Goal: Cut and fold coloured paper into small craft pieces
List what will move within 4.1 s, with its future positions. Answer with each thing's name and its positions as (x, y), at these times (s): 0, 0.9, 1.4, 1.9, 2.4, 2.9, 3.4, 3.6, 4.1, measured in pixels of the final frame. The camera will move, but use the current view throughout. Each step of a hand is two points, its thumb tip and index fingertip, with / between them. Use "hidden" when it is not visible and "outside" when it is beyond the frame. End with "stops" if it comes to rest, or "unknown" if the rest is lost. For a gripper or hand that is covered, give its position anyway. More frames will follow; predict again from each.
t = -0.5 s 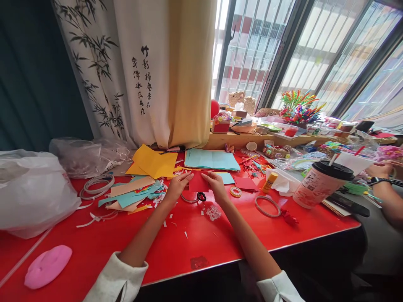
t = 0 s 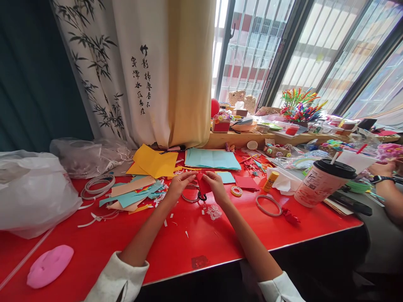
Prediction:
red paper square: (202, 182) (197, 186) (197, 185) (196, 187) (195, 189) stops
left hand: (196, 176)/(198, 173) (193, 173)/(198, 176) (196, 177)/(194, 178) (196, 177)/(194, 180) (195, 176)/(197, 177) (195, 179)/(196, 181) stops
right hand: (202, 174)/(201, 178) (201, 175)/(199, 177) (206, 169)/(200, 181) (200, 175)/(194, 180) (198, 179)/(194, 184) (197, 181)/(193, 185) unknown

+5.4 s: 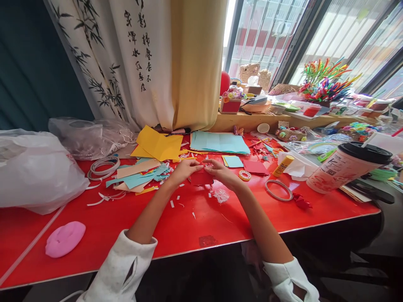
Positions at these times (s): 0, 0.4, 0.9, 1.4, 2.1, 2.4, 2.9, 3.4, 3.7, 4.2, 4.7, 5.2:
red paper square: (201, 176) (201, 173) (201, 173) (201, 177) (202, 173) (202, 168) stops
left hand: (204, 166)/(202, 168) (202, 164)/(198, 169) (202, 165)/(198, 171) (203, 166)/(202, 167) (204, 165)/(203, 164) (202, 162)/(200, 158) (202, 160)/(202, 153) (203, 160)/(206, 158) (205, 163)/(207, 160) (206, 164)/(207, 162) (204, 163)/(205, 162) (204, 162)/(205, 159)
right hand: (204, 168)/(202, 164) (205, 165)/(204, 171) (205, 167)/(204, 170) (203, 172)/(204, 177) (204, 166)/(205, 170) (206, 163)/(208, 167) (208, 162)/(211, 163) (209, 162)/(207, 161) (208, 161)/(205, 163) stops

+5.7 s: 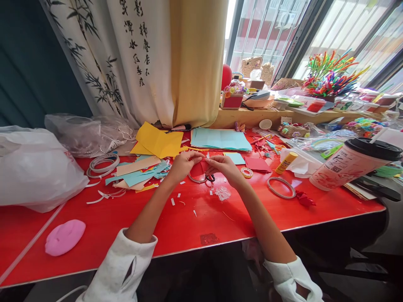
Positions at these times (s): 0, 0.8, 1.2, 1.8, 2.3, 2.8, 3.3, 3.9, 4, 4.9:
red paper square: (204, 165) (206, 169) (206, 171) (208, 170) (211, 173) (211, 171) (211, 172) (206, 165) (206, 165) (205, 169)
left hand: (204, 157)/(207, 156) (207, 165)/(205, 167) (207, 168)/(203, 170) (208, 168)/(204, 170) (211, 165)/(204, 171) (212, 170)/(206, 172) (209, 180)/(200, 180) (205, 159)/(202, 161) (205, 159)/(204, 157) (205, 163)/(206, 161)

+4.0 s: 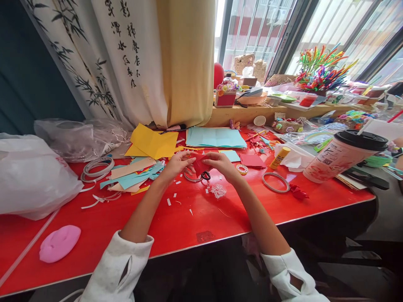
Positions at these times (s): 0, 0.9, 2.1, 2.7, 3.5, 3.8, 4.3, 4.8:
red paper square: (200, 164) (198, 168) (197, 174) stops
left hand: (198, 159)/(197, 157) (198, 163)/(200, 160) (199, 162)/(198, 164) (199, 162)/(197, 163) (192, 155)/(195, 154) (200, 162)/(197, 167) (197, 158)/(195, 167) (191, 154)/(188, 164)
right hand: (204, 160)/(200, 160) (198, 164)/(193, 166) (192, 171)/(197, 178) (193, 170)/(196, 177) (196, 169)/(199, 176) (195, 172)/(198, 178) stops

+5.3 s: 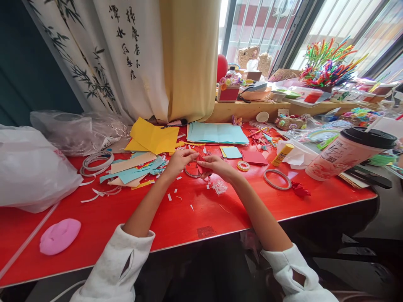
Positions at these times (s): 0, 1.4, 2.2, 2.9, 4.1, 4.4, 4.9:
red paper square: (201, 165) (198, 167) (198, 167) (199, 162) (193, 163) (195, 172) (194, 171)
left hand: (199, 153)/(198, 156) (197, 151)/(196, 158) (201, 159)/(196, 163) (201, 160)/(200, 163) (195, 153)/(187, 159) (201, 160)/(192, 165) (202, 159)/(195, 163)
right hand: (197, 162)/(201, 169) (196, 166)/(199, 171) (198, 163)/(194, 167) (198, 164)/(199, 168) (195, 169)/(190, 165) (191, 168)/(191, 173) (193, 169)/(192, 172)

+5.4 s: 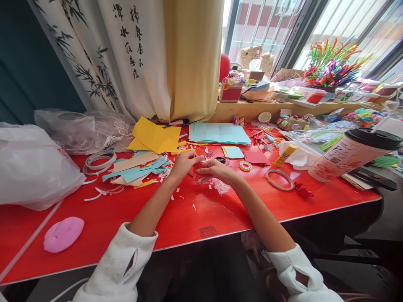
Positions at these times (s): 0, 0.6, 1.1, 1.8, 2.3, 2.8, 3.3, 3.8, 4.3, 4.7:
red paper square: (198, 171) (201, 170) (194, 167) (194, 168) (194, 165) (192, 161) (199, 162) (205, 156) (205, 153) (204, 152)
left hand: (204, 156)/(195, 163) (205, 156)/(197, 166) (195, 151)/(188, 160) (198, 153)/(187, 161) (193, 150)/(188, 159) (189, 149)/(188, 155) (203, 155)/(197, 160) (202, 160)/(203, 154) stops
right hand: (195, 171)/(195, 176) (198, 172)/(199, 178) (197, 167)/(198, 171) (196, 168)/(199, 167) (196, 164)/(205, 170) (199, 163)/(198, 164) (202, 157)/(202, 162) (205, 154)/(206, 156) (205, 158)/(205, 154) (207, 161)/(202, 156)

